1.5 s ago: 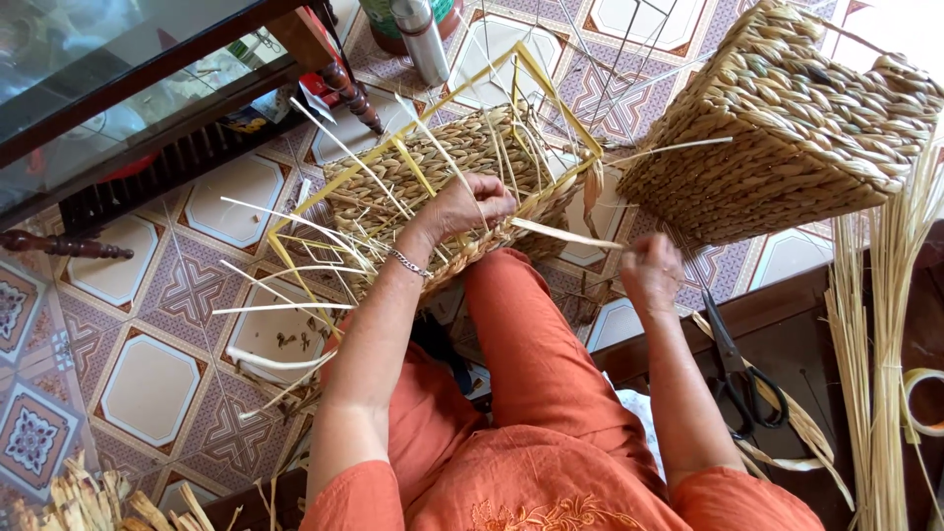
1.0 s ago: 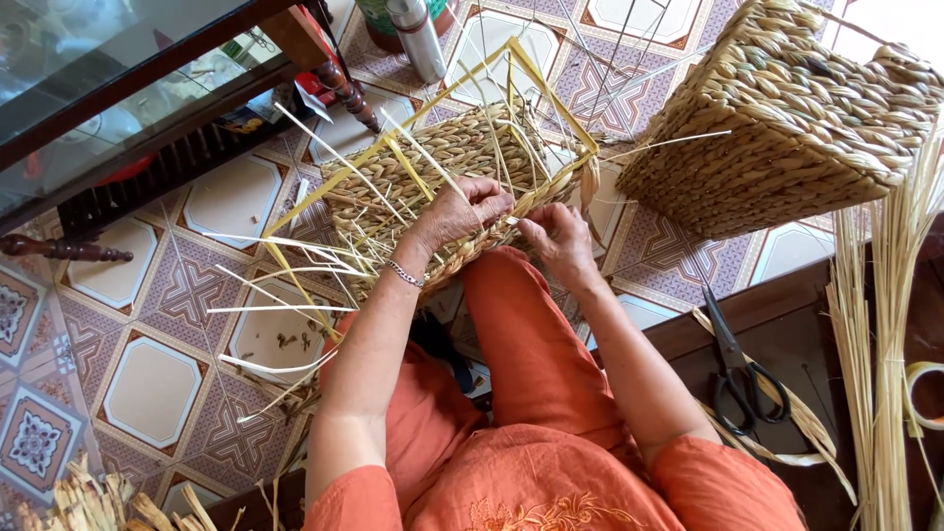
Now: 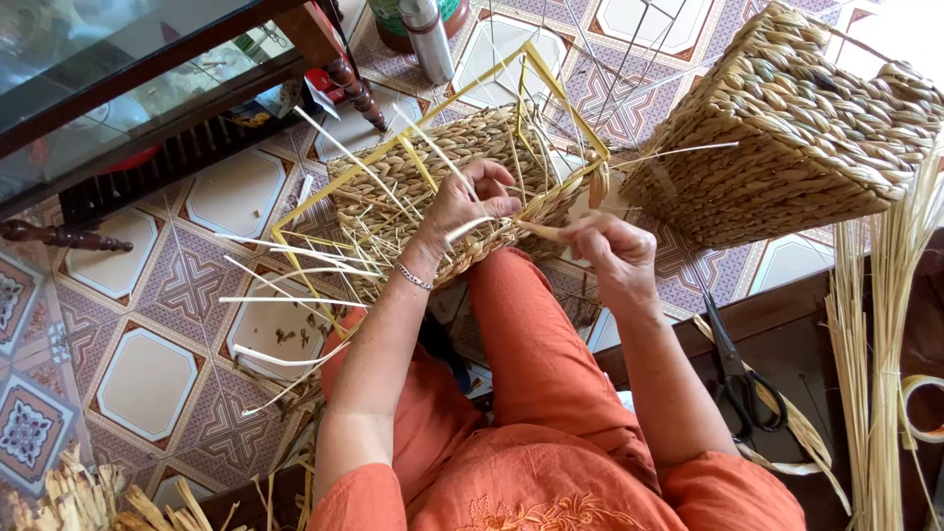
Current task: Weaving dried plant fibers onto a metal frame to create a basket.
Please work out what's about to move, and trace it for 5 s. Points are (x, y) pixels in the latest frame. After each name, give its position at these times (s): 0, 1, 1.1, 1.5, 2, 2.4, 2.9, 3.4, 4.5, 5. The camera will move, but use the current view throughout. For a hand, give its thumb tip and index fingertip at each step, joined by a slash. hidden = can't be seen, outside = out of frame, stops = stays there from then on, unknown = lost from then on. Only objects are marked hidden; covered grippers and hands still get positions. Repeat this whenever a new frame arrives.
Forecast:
flat dried fiber weaving strand: (549, 232) (503, 205) (504, 202) (530, 202) (523, 201) (565, 241) (530, 217) (576, 226) (505, 191) (511, 189)
left hand: (514, 205)/(514, 186) (513, 211)/(509, 199) (514, 206)/(506, 194) (507, 213)/(504, 205) (517, 202)/(513, 193) (506, 213)/(518, 207) (521, 226)/(512, 213) (507, 213)/(524, 188) (511, 171)/(503, 167) (524, 204)/(518, 185)
right hand: (575, 237)/(565, 234) (520, 219)/(531, 218) (520, 219)/(531, 218) (520, 219)/(531, 217) (532, 228)/(537, 226) (602, 263)/(609, 263) (534, 226)/(543, 228) (590, 226)/(578, 215) (539, 205)/(545, 205) (526, 207)/(542, 210)

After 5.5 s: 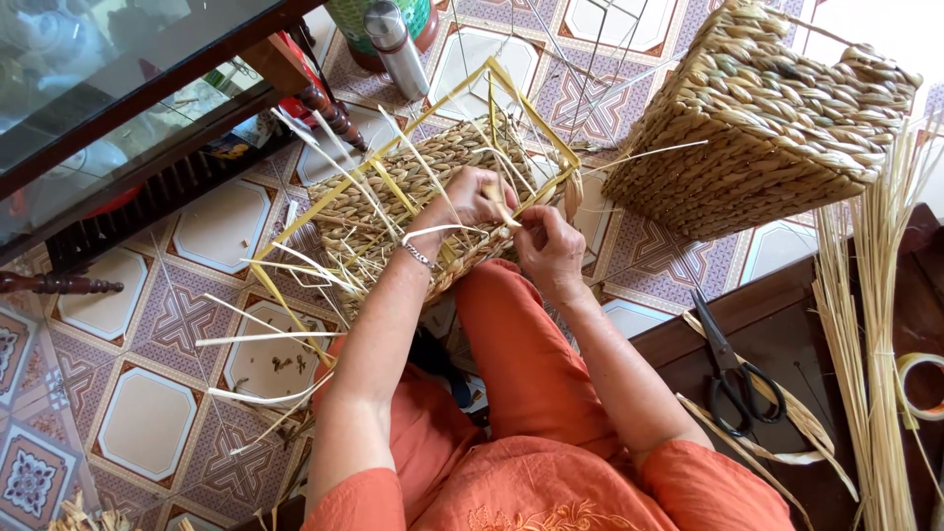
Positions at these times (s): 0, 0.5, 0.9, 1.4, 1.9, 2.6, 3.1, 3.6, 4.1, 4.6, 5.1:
flat dried fiber weaving strand: (500, 205) (513, 209) (563, 227) (527, 219) (545, 227) (583, 205) (509, 198) (517, 197) (518, 200) (518, 202) (560, 218)
left hand: (512, 218)/(511, 205) (490, 209)/(508, 193) (512, 226)/(520, 210) (520, 208)/(514, 211) (515, 205)/(509, 208) (510, 198)/(513, 199) (514, 211)/(505, 179) (500, 193)/(503, 184) (513, 206)/(511, 197) (512, 210)/(515, 187) (510, 206)/(517, 206)
right hand: (518, 224)/(527, 214) (547, 221)/(547, 226) (607, 233)/(614, 238) (529, 225)/(542, 226) (554, 232)/(562, 234) (590, 202)/(572, 196) (527, 209)/(529, 225) (527, 215)/(531, 211) (518, 214)/(529, 214) (517, 220)/(524, 217) (605, 229)/(607, 234)

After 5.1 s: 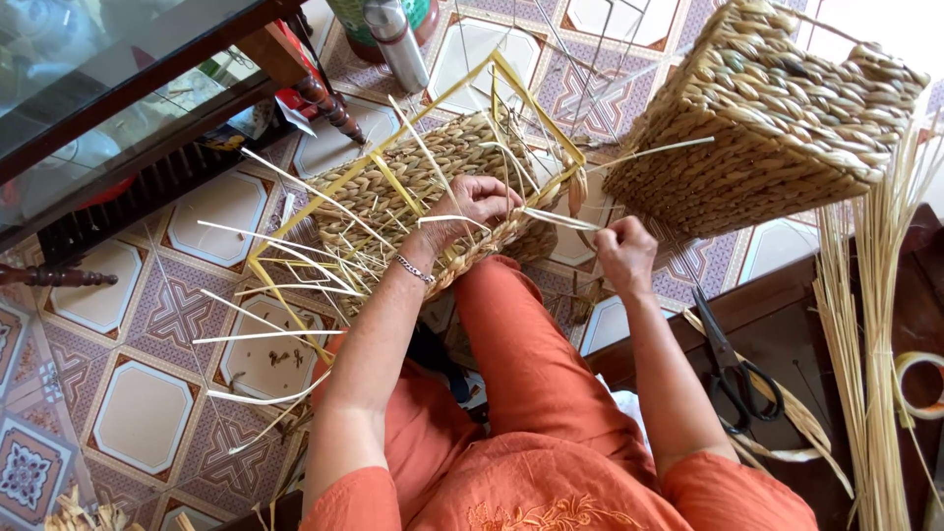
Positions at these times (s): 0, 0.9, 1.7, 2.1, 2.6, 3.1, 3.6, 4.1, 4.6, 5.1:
unfinished woven basket on yellow metal frame: (415, 208) (412, 219) (411, 220) (411, 219) (412, 220) (412, 222) (417, 218) (417, 212) (412, 209) (389, 246)
flat dried fiber weaving strand: (561, 220) (536, 181) (512, 188) (506, 183) (516, 199) (516, 193) (542, 207) (562, 216) (527, 188) (513, 256)
left hand: (511, 208)/(518, 208) (524, 211)/(525, 198) (495, 161)/(499, 148) (478, 143)/(479, 147) (512, 196)/(514, 181) (530, 205)/(524, 190) (524, 204)/(525, 178) (452, 229)/(477, 210) (448, 242)/(441, 230) (430, 305)/(423, 282)
right hand: (606, 232)/(607, 236) (555, 191)/(559, 195) (533, 209)/(550, 211) (533, 207)/(547, 215) (531, 209)/(544, 210) (535, 213)/(543, 209) (563, 217)/(566, 222) (604, 210)/(617, 192) (552, 196)/(558, 171) (540, 249)/(549, 243)

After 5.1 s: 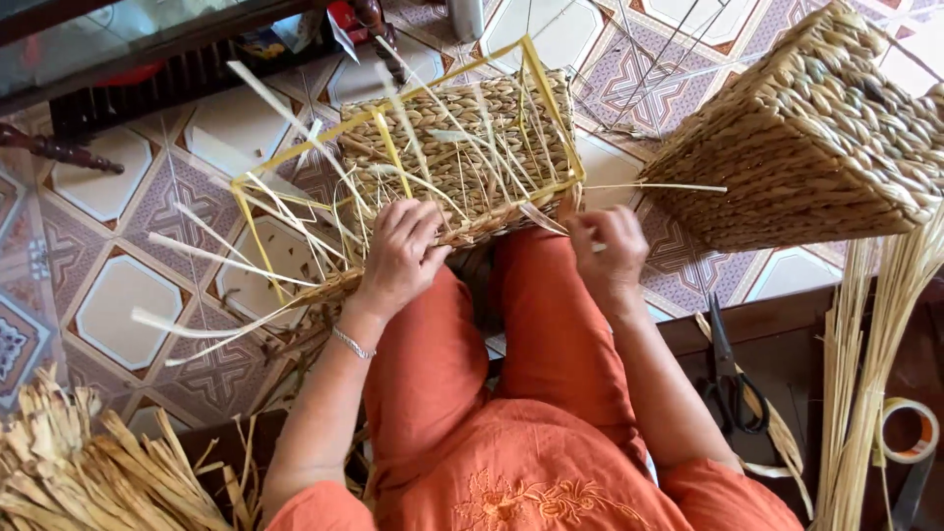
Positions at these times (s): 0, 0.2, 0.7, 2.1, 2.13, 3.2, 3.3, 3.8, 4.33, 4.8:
flat dried fiber weaving strand: (543, 218) (537, 211) (532, 213) (537, 210) (537, 210) (534, 191) (536, 194) (528, 198) (533, 206) (538, 197)
left hand: (450, 250)/(448, 224) (469, 247)/(457, 247) (505, 206)/(507, 208) (527, 170)/(515, 150) (528, 169)/(516, 152) (539, 203)/(555, 180) (536, 194)/(552, 185) (519, 191)/(527, 185) (525, 197)/(530, 191) (540, 198)/(544, 183)
right hand: (573, 216)/(583, 211) (545, 223)/(557, 218) (556, 230)/(563, 232) (551, 222)/(554, 223) (552, 220)/(555, 220) (550, 194)/(545, 209) (548, 193)/(543, 209) (541, 211)/(568, 207) (541, 209)/(563, 213) (544, 215)/(551, 208)

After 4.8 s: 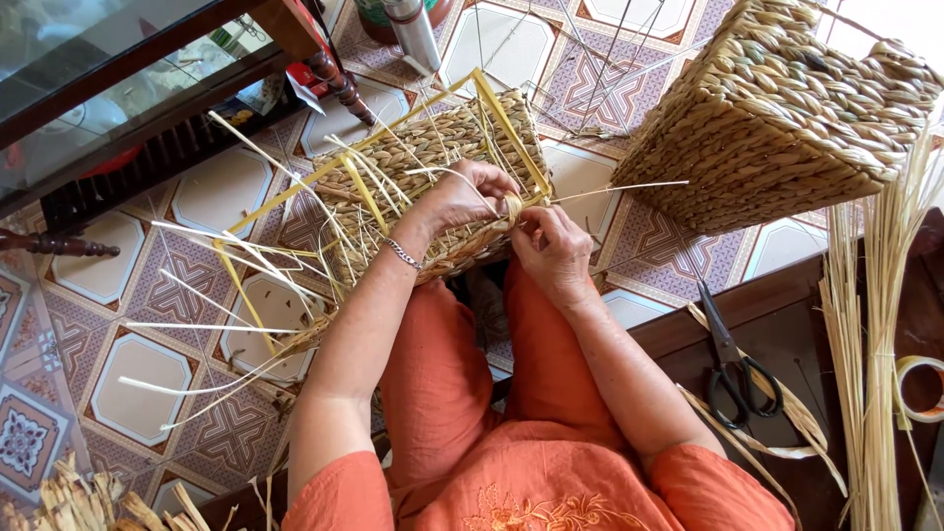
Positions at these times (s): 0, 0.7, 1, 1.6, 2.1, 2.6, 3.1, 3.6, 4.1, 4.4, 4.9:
flat dried fiber weaving strand: (512, 208) (545, 217) (551, 210) (509, 187) (517, 201) (510, 197) (516, 202) (514, 203) (513, 206) (518, 208) (547, 216)
left hand: (515, 208)/(517, 193) (508, 228)/(506, 205) (509, 220)/(510, 211) (509, 201)/(512, 195) (516, 175)/(508, 167) (500, 172)/(508, 171) (523, 193)/(527, 190) (520, 211)/(525, 211) (524, 203)/(521, 208) (520, 211)/(528, 212) (526, 199)/(524, 199)
right hand: (519, 225)/(525, 218) (580, 227)/(586, 228) (590, 213)/(587, 219) (523, 193)/(520, 189) (531, 210)/(548, 199) (530, 209)/(547, 203) (531, 210)/(555, 206) (530, 213)/(543, 210) (529, 218)/(541, 212) (535, 216)/(542, 216) (573, 225)/(572, 226)

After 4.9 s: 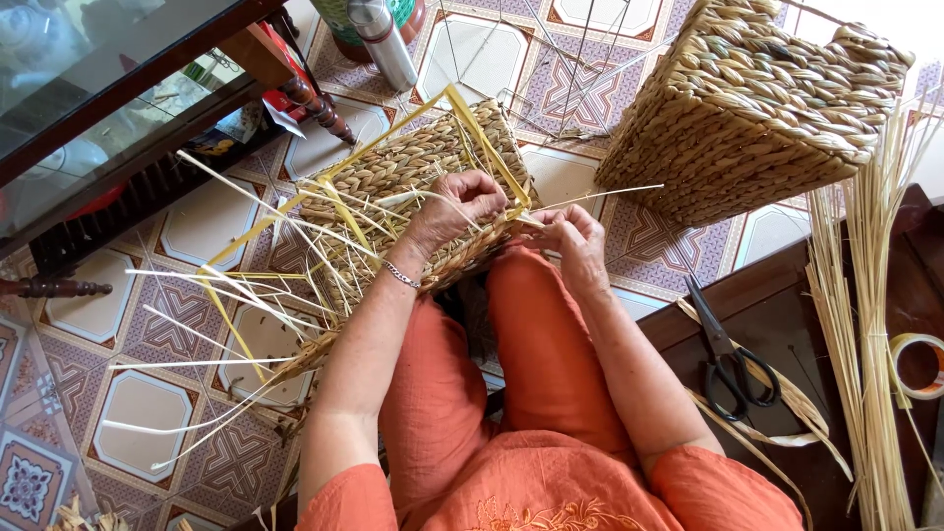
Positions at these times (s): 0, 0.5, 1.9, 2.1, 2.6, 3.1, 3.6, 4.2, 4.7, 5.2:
flat dried fiber weaving strand: (528, 220) (522, 216) (504, 208) (507, 210) (524, 216) (511, 212) (522, 214) (509, 201) (520, 213) (526, 215)
left hand: (506, 205)/(504, 204) (487, 208)/(501, 194) (488, 198)/(500, 191) (499, 209)/(504, 199) (498, 210)/(507, 205) (502, 210)/(507, 211) (507, 203)/(505, 206) (509, 209)/(513, 200) (511, 202)/(505, 209) (518, 210)/(512, 202)
right hand: (554, 226)/(554, 227) (541, 208)/(548, 211) (528, 212)/(527, 204) (514, 217)/(526, 206) (513, 216)/(532, 206) (516, 225)/(524, 216) (537, 223)/(539, 225) (520, 211)/(516, 202) (513, 219)/(527, 205) (513, 215)/(532, 203)

